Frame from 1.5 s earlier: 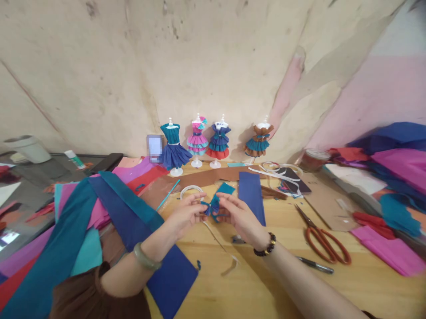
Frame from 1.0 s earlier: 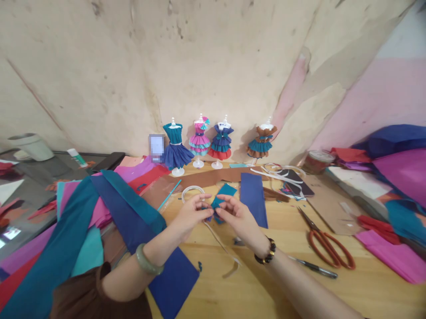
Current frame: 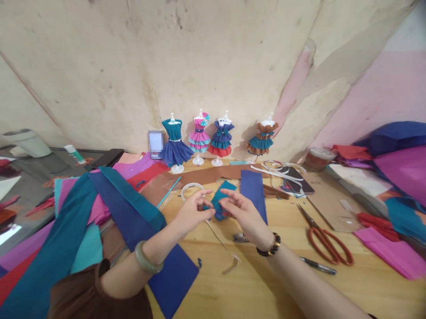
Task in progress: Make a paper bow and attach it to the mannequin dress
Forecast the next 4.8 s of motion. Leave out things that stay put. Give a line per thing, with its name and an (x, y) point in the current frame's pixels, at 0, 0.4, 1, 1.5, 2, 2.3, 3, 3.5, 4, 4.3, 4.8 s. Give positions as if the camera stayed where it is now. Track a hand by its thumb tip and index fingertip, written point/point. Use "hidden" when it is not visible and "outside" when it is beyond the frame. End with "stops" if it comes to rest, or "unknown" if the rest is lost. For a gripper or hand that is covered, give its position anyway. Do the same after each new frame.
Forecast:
small blue and teal paper bow: (216, 209) (216, 212) (215, 212) (212, 209) (213, 208) (216, 212) (217, 211) (212, 209) (210, 198) (194, 185) (180, 168)
left hand: (217, 213)/(213, 193) (221, 220)/(218, 195) (220, 221)/(216, 193) (214, 209)/(207, 183) (214, 209)/(207, 184) (220, 215)/(212, 189) (219, 211)/(211, 189) (215, 207)/(209, 185) (206, 203)/(202, 177) (187, 171)/(189, 166) (168, 154)/(169, 151)
right hand: (219, 202)/(220, 192) (217, 207)/(217, 194) (215, 209)/(216, 194) (215, 209)/(218, 193) (217, 207)/(218, 193) (217, 207)/(218, 193) (225, 197)/(224, 190) (215, 208)/(217, 190) (213, 200)/(213, 181) (196, 186)/(202, 170) (180, 167)/(185, 153)

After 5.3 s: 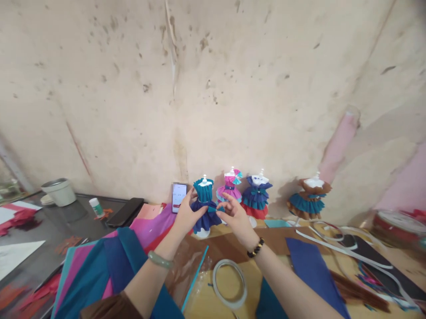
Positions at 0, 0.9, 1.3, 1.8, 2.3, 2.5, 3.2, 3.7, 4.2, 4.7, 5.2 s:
small blue and teal paper bow: (206, 206) (207, 201) (205, 202) (205, 200) (205, 200) stops
left hand: (207, 206)/(198, 188) (203, 200)/(197, 201) (203, 201)/(201, 200) stops
right hand: (217, 212)/(221, 194) (216, 202)/(221, 184) (211, 203)/(215, 184) (211, 201)/(215, 184) (211, 200)/(217, 184) (211, 199)/(216, 183) stops

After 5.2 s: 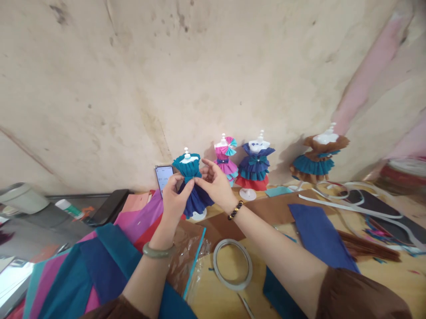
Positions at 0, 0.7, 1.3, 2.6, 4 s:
left hand: (192, 181)/(188, 180) (190, 181)/(187, 179) (177, 177)/(186, 181) (186, 180)/(183, 182) (194, 183)/(189, 181)
right hand: (194, 179)/(201, 160) (199, 180)/(202, 162) (199, 183)/(202, 165) (198, 186)/(202, 172) (198, 182)/(200, 177)

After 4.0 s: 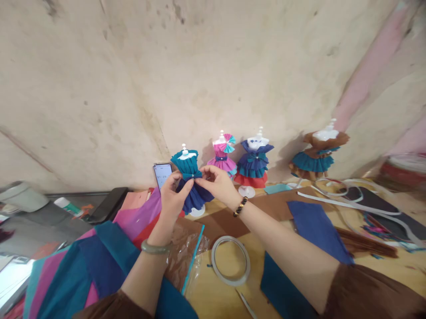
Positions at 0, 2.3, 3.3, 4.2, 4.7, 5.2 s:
small blue and teal paper bow: (193, 177) (198, 182) (204, 192) (248, 220) hidden hidden
mannequin with teal and navy dress: (192, 183) (191, 182) (191, 184) (183, 171) (262, 313) outside
left hand: (192, 180)/(187, 178) (195, 180)/(192, 183) (199, 181)/(197, 189) (182, 167)/(166, 172) (256, 295)/(201, 282) outside
right hand: (196, 180)/(198, 175) (201, 187)/(198, 190) (212, 199)/(209, 199) (271, 218)/(260, 209) outside/(332, 298) outside

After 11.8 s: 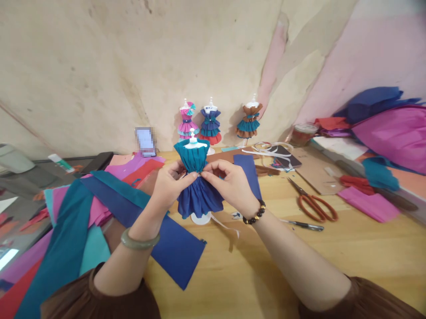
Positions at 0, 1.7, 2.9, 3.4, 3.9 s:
mannequin with teal and navy dress: (198, 178) hidden (157, 155) (179, 149) (180, 149)
white tape strip: (226, 228) (218, 208) (229, 234) (224, 235) (224, 234)
right hand: (202, 174)/(203, 174) (221, 211)/(220, 219) (235, 244)/(234, 244) (231, 244)/(228, 247) (227, 240)/(234, 245)

